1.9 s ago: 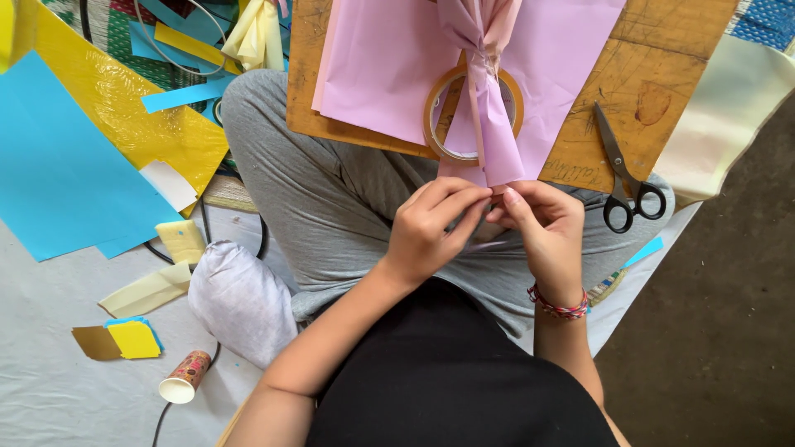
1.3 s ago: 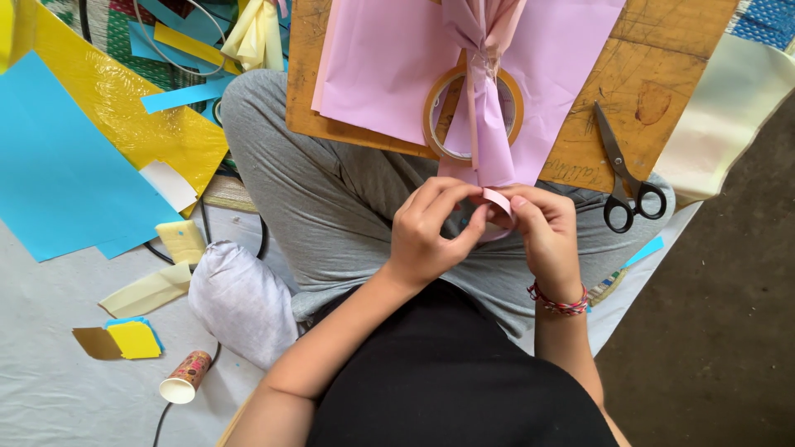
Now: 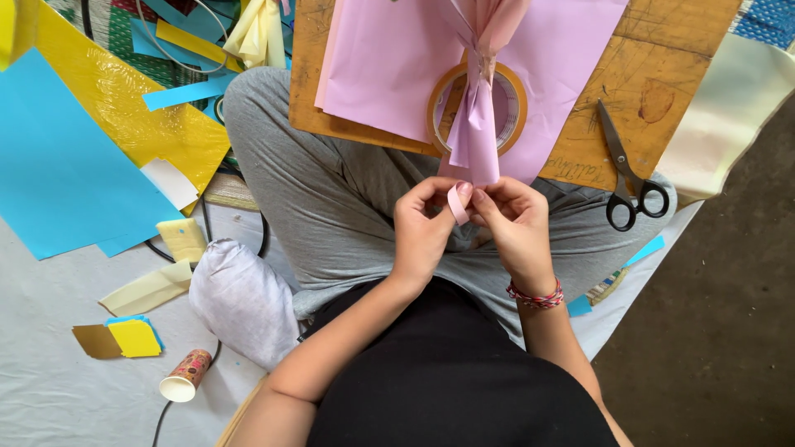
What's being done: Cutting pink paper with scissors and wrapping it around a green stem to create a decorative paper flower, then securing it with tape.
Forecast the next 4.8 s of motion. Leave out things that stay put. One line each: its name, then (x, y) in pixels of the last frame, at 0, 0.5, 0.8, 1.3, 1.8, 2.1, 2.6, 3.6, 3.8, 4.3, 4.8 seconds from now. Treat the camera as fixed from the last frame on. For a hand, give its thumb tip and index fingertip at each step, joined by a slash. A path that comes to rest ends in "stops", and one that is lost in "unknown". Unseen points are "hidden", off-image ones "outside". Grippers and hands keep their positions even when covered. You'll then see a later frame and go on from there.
narrow pink paper strip: (458, 205) (459, 205) (460, 206) (458, 207) (458, 209) (456, 210) (452, 209) (450, 205) (452, 207) (451, 202) (472, 192)
left hand: (472, 186)/(472, 184) (470, 188)/(469, 188) (469, 187)/(468, 186) (478, 186)/(475, 178) (467, 182)/(473, 178) (466, 180)/(472, 180) (467, 182)/(471, 187) (466, 182)/(465, 196) (465, 183)/(464, 196) (462, 201)/(465, 212) (457, 198)/(456, 202)

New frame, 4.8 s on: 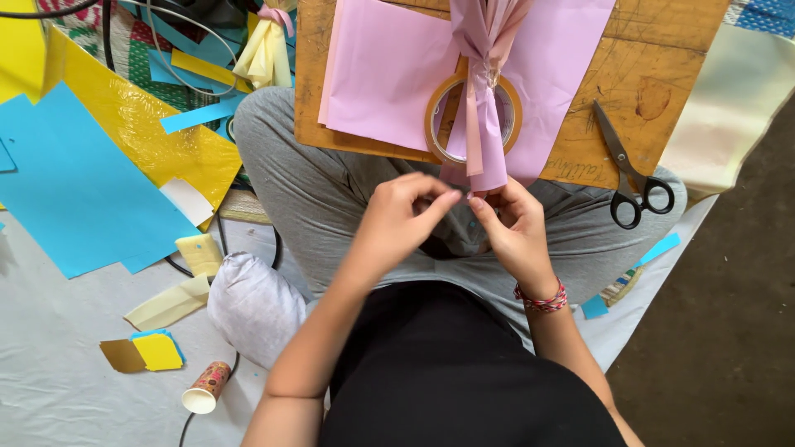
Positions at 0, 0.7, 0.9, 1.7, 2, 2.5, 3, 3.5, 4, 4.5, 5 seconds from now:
narrow pink paper strip: (468, 197) (477, 198) (476, 198) (486, 196) (496, 197) (492, 212) (477, 216) (481, 197) (479, 192) (478, 194) (488, 214)
left hand: (452, 204)/(452, 209) (473, 193)/(473, 192) (471, 192)/(471, 193) (472, 191)/(472, 194) (473, 192)/(473, 195) (475, 191)/(471, 194) (474, 190)/(475, 193) (475, 193)/(477, 191) (474, 194)/(471, 191) stops
right hand: (470, 201)/(471, 203) (475, 207)/(476, 202) (480, 204)/(485, 197) (490, 193)/(523, 184) (495, 191)/(524, 176) (494, 194)/(491, 191) (490, 203)/(484, 196) (480, 200)/(485, 195) (478, 197)/(480, 193) (483, 199)/(482, 195) (494, 196)/(509, 184)

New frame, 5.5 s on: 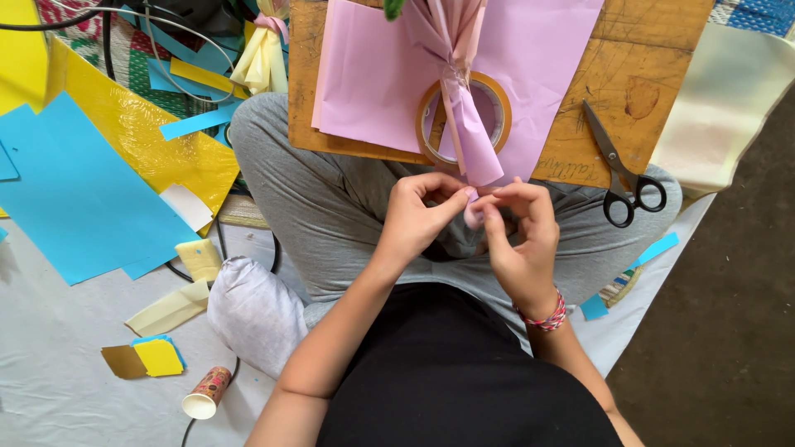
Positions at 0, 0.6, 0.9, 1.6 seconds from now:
right hand: (487, 203)/(498, 192) (477, 200)/(529, 187) (467, 201)/(512, 206) (482, 205)/(521, 202)

